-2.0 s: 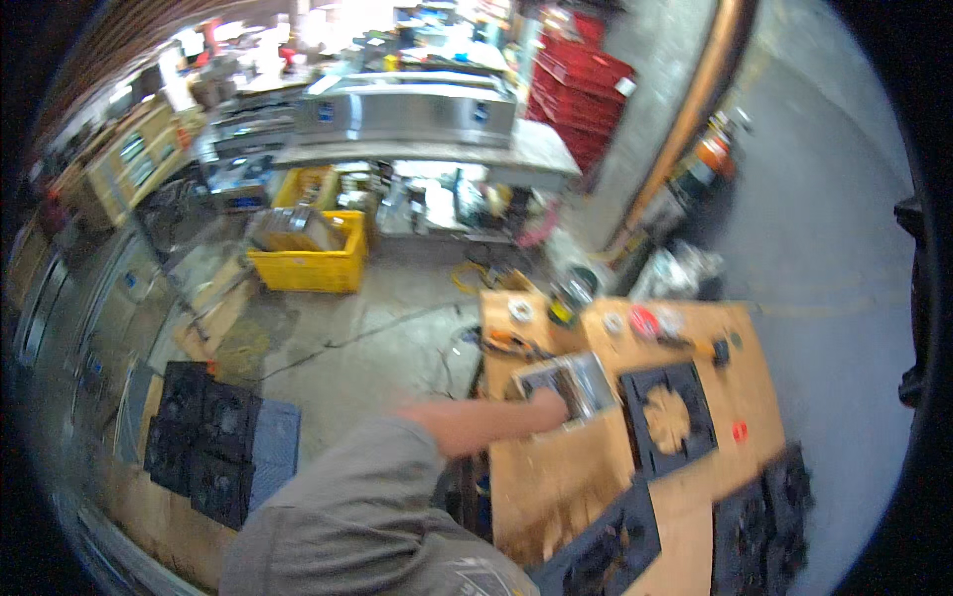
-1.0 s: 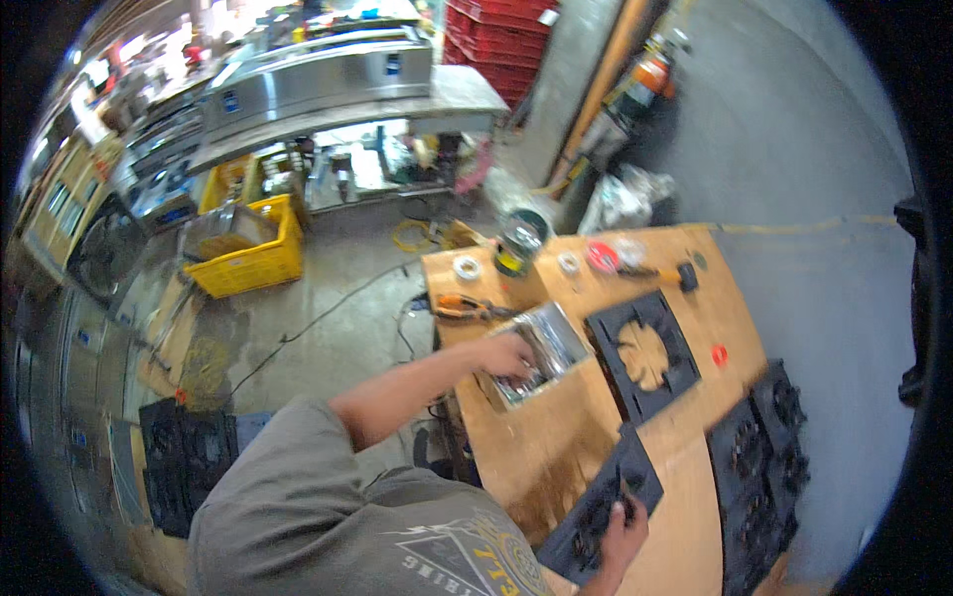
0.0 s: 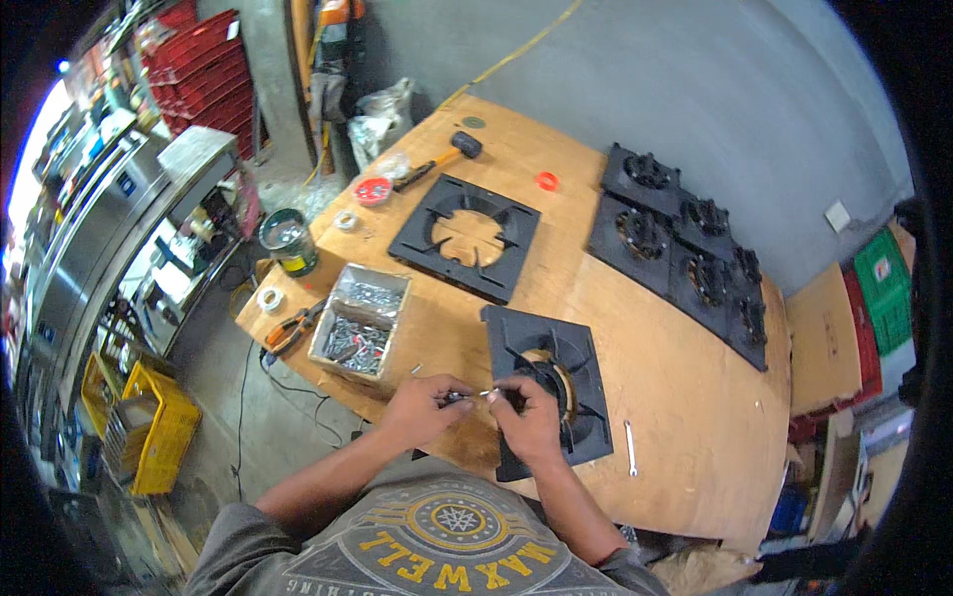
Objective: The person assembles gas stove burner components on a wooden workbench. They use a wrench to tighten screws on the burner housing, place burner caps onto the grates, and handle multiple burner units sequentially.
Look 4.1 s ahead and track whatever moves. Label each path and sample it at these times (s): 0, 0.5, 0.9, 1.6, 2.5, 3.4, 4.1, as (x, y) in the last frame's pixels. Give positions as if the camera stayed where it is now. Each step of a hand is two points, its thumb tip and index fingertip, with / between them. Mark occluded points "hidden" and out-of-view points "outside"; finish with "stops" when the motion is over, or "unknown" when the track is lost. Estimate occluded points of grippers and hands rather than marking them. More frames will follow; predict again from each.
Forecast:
small silver bolt: (484, 393) (517, 388) (509, 388) (507, 393) (501, 393) hidden (511, 393)
left hand: (465, 407)/(462, 397) (440, 425)/(442, 420) (464, 391)/(470, 395) (497, 404)/(489, 402) (496, 406)/(488, 401) (492, 405)/(482, 404) (507, 430)/(512, 419)
right hand: (498, 395)/(502, 387) (515, 392)/(519, 386) (507, 396)/(508, 387) (508, 399)/(505, 389) (506, 396)/(502, 386) (502, 398)/(497, 392) (516, 431)/(511, 422)

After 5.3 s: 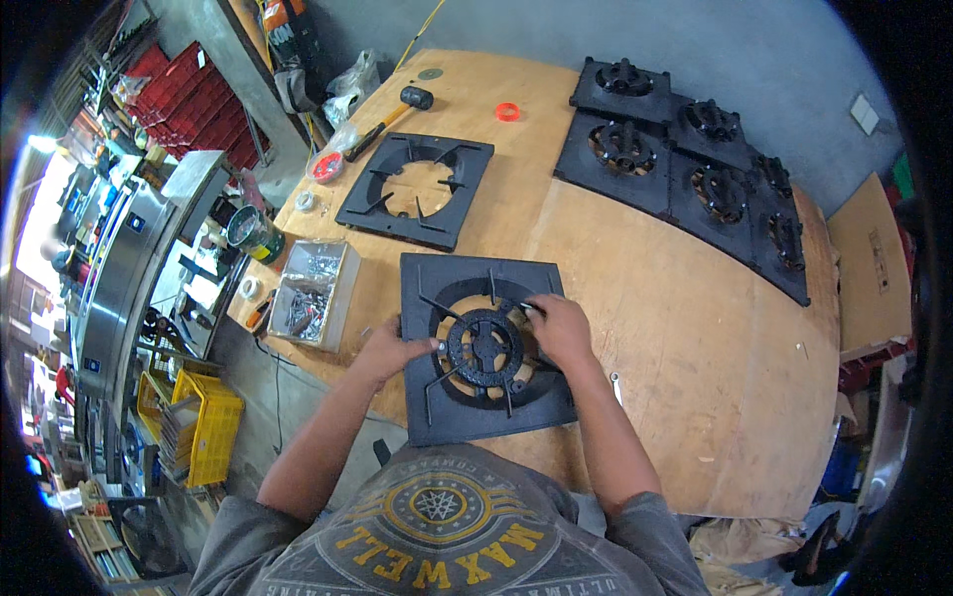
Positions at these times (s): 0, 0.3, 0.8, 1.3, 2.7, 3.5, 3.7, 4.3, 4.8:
small silver bolt: (526, 305) (508, 302) stops
small silver bolt: hidden hidden hidden hidden (527, 370) (531, 363) (525, 383) (514, 387) (511, 391)
left hand: (432, 338)/(423, 322) (433, 349)/(433, 337) (433, 352)/(437, 343) (413, 342)/(417, 341) (444, 372)/(446, 361) (411, 359)/(399, 339) (416, 385)/(423, 377) (411, 387)/(439, 367) (409, 388)/(436, 368)
right hand: (532, 316)/(530, 305) (519, 308)/(510, 299) (510, 309)/(513, 303) (523, 324)/(527, 319) (532, 379)/(533, 372) (536, 376)/(540, 365) (533, 391)/(537, 380) (518, 389)/(523, 381) (515, 395)/(517, 384)

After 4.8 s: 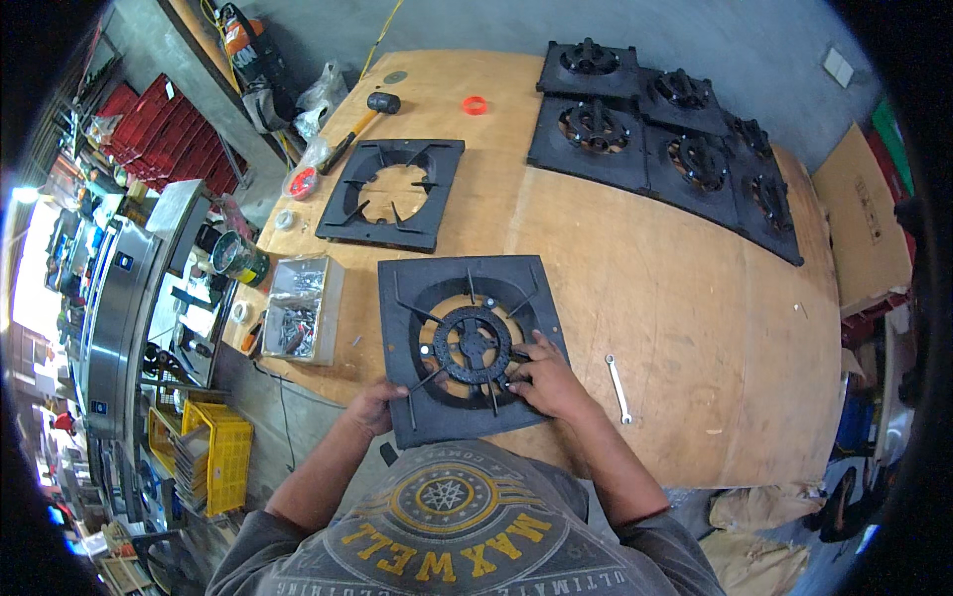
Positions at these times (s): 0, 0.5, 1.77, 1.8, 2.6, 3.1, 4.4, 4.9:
black square stove grate with burner: (472, 346) (472, 344) (499, 339) (499, 339) (504, 338) (519, 341) (516, 346) (513, 345)
left hand: (403, 393)/(429, 370) (409, 395)/(429, 376) (331, 286)/(324, 281) (334, 286)/(327, 282) (358, 283)/(357, 281) (347, 282)/(344, 286) stops
right hand: (511, 389)/(512, 377) (509, 379)/(511, 361) (571, 349)/(579, 332) (576, 352)/(584, 335) (548, 398)/(564, 381) (573, 415)/(580, 405) (561, 405)/(570, 394) (547, 405)/(556, 398)

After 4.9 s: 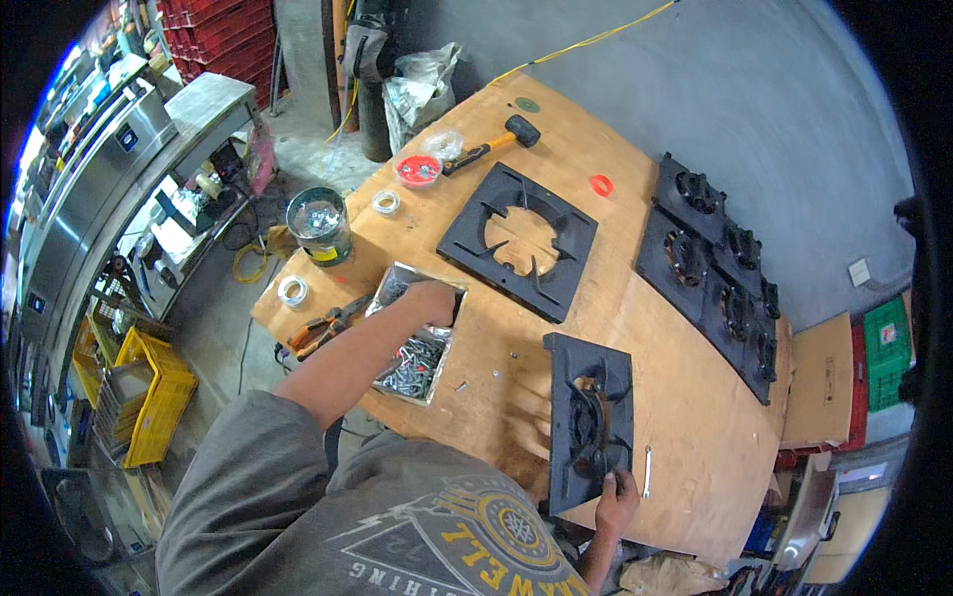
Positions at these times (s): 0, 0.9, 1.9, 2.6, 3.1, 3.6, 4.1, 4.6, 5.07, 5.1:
black square stove grate with burner: (590, 423) (578, 418) (582, 421) (570, 419) (565, 412) stops
left hand: (445, 317)/(439, 311) (444, 333)/(436, 324) (461, 381)/(462, 375) (515, 414)/(519, 409) (505, 398)/(515, 400) (511, 405)/(526, 411) (505, 408)/(513, 406) (515, 413)/(517, 401) stops
right hand: (611, 478)/(615, 472) (606, 476)/(611, 470) (601, 457)/(607, 449) (593, 445)/(593, 434) (546, 414)/(544, 405) stops

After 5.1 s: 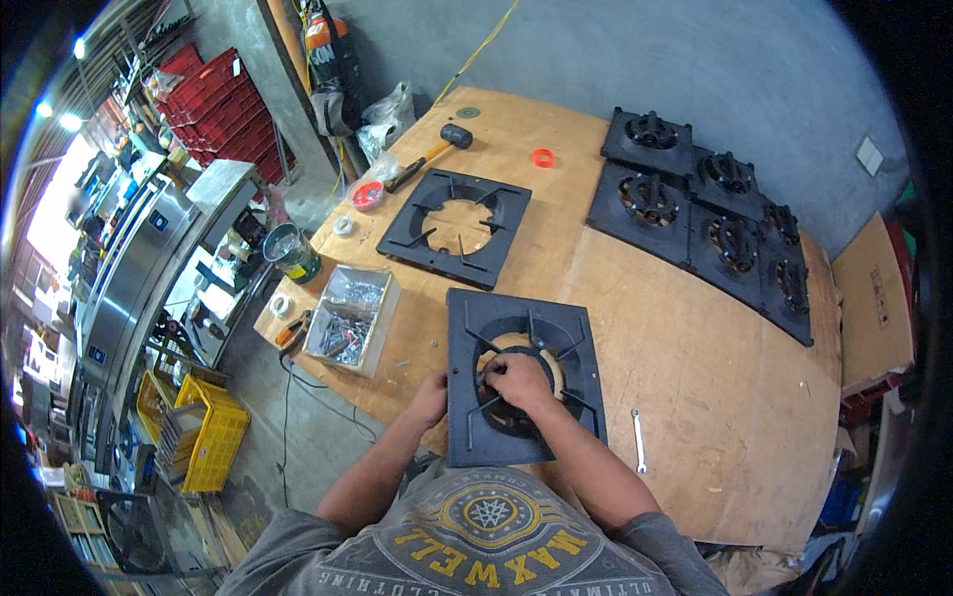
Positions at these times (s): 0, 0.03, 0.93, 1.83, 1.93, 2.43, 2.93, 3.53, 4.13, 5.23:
left hand: (466, 383)/(472, 376) (467, 383)/(473, 376) (460, 392)/(458, 379) (469, 386)/(468, 374) (466, 382)/(466, 370) (460, 382)/(467, 375) (474, 383)/(489, 381) (459, 369)/(464, 366) (446, 332)/(440, 329) (530, 422)/(527, 399)
right hand: (487, 375)/(490, 371) (487, 375)/(490, 371) (485, 377)/(491, 370) (484, 376)/(495, 371) (483, 376)/(494, 372) (482, 376)/(494, 373) (485, 377)/(495, 373) (495, 376)/(503, 372) (614, 415)/(615, 414) (537, 381)/(512, 388)

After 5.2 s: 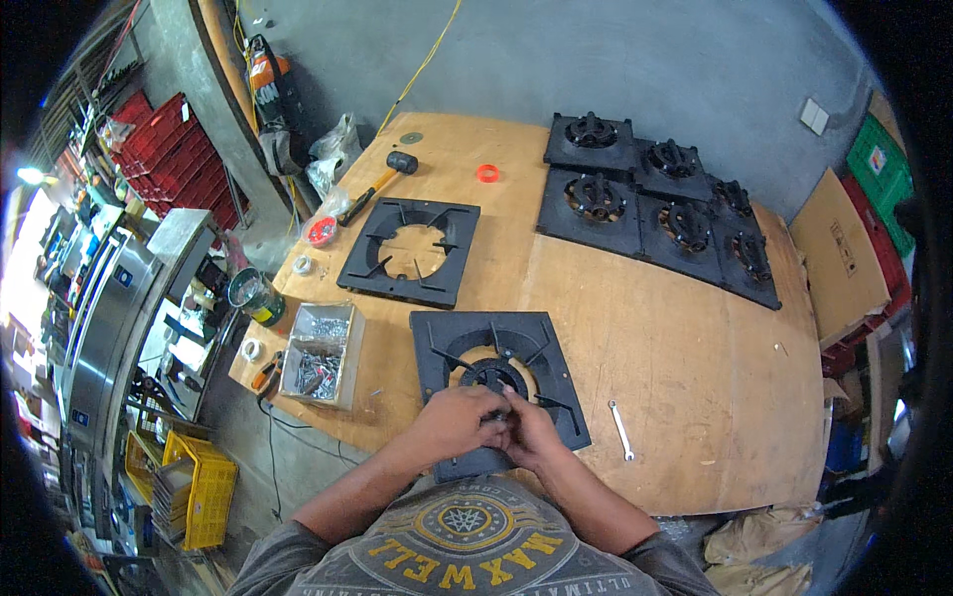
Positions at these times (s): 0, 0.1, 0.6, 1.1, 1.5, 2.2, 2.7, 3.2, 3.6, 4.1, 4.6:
black square stove grate with burner: (494, 383) (494, 383) (488, 387) (475, 387) (472, 386) (410, 360) (430, 386) (412, 392) (411, 395) (408, 393) (409, 386)
left hand: (508, 429)/(501, 407) (522, 426)/(517, 400) (519, 418)/(508, 353) (503, 424)/(481, 353) (498, 425)/(473, 348) (435, 418)/(445, 362) (436, 422)/(450, 386) (426, 434)/(439, 398) (419, 435)/(430, 399) (417, 430)/(425, 396) (419, 416)/(425, 387)
right hand: (509, 388)/(486, 399) (527, 394)/(508, 404) (571, 407)/(576, 432) (548, 404)/(561, 422) (540, 419)/(555, 432) (350, 435)/(385, 443) (480, 410)/(485, 415) (533, 412)/(533, 405) (532, 406)/(531, 399) (532, 401)/(535, 396) (423, 340)/(428, 336)

